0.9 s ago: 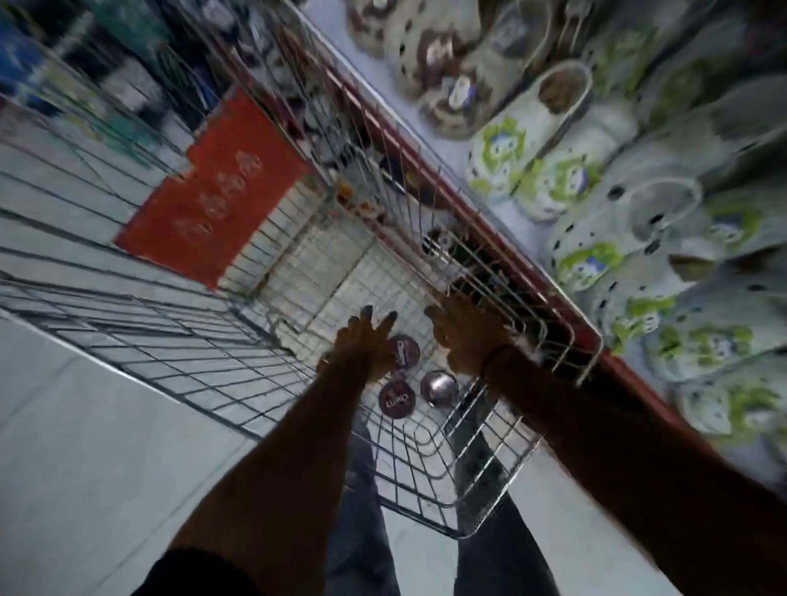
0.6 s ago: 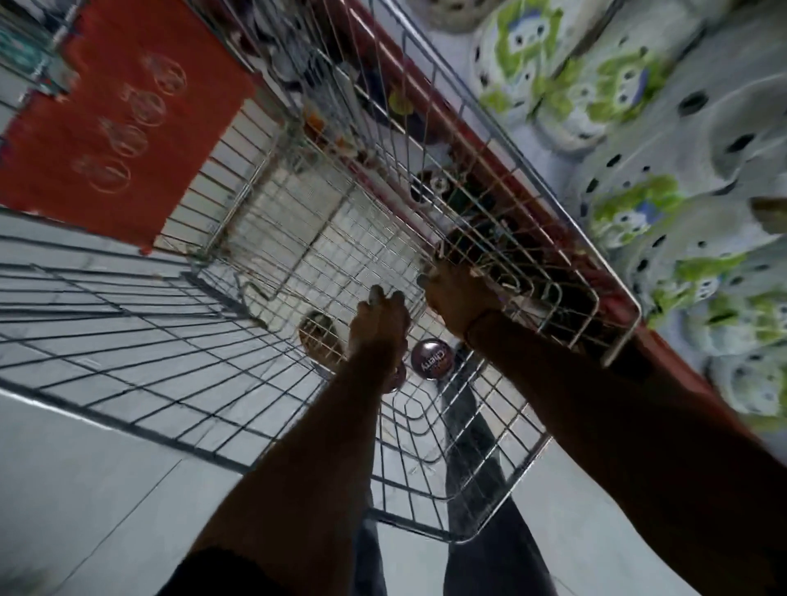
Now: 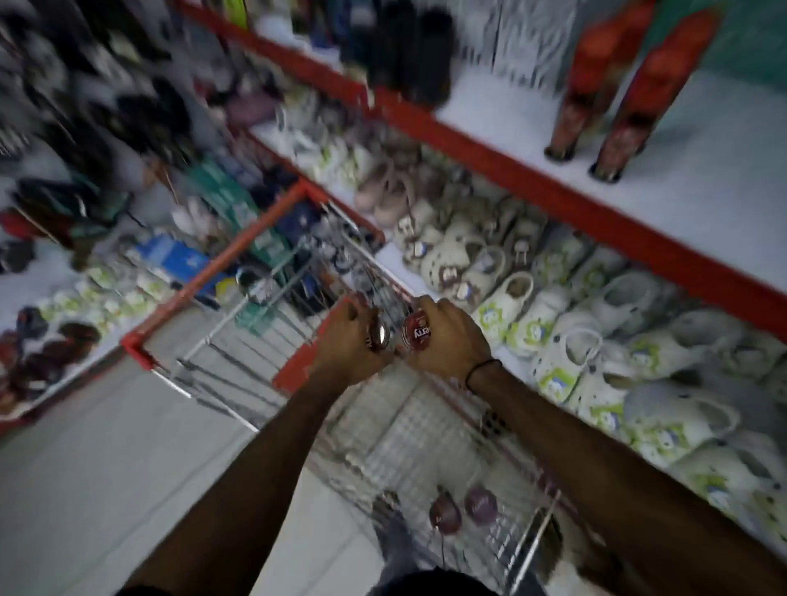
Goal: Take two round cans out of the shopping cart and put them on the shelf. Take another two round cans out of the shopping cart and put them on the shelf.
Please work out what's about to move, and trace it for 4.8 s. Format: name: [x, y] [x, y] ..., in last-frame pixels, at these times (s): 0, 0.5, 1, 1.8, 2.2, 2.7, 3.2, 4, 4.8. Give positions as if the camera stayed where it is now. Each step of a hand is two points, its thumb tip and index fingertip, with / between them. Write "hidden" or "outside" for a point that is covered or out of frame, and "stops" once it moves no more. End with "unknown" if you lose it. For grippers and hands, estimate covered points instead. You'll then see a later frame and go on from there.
round dark red Cherry polish tin: [378, 334] [599, 183] [725, 191] [740, 164] stops
round dark red Cherry polish tin: [418, 329] [675, 190] [765, 212] outside stops
round dark red Cherry polish tin: [445, 515] [445, 515] [445, 515] [445, 515] [445, 515] [438, 467] [432, 418] [733, 200] [757, 197]
round dark red Cherry polish tin: [481, 504] [481, 504] [481, 504] [481, 504] [481, 504] [473, 459] [465, 409] outside outside
left hand: [391, 351]/[376, 313] [610, 226]/[595, 169] [736, 205]/[720, 180] [699, 182]/[711, 150] [445, 375]/[447, 362] [455, 515]/[441, 472] [434, 436]/[428, 402] [703, 244]/[722, 197] [738, 216]/[747, 188]
right hand: [404, 349]/[420, 304] [636, 212]/[687, 177] [779, 214]/outside [748, 192]/[765, 165] [494, 387]/[488, 365] [461, 492]/[459, 480] [464, 416]/[465, 392] outside outside

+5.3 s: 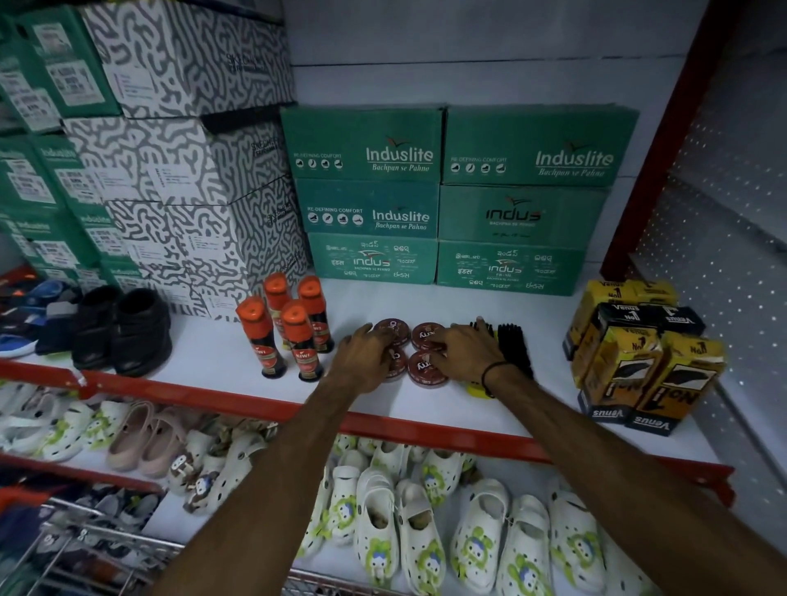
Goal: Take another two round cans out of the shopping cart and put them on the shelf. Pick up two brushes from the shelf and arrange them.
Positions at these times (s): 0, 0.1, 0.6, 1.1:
left hand: [385, 354]/[398, 330] [385, 355]/[397, 331] [384, 355]/[398, 331] [483, 397]/[479, 345]
right hand: [430, 355]/[429, 339] [429, 355]/[428, 337] [433, 352]/[428, 331] [507, 382]/[499, 347]

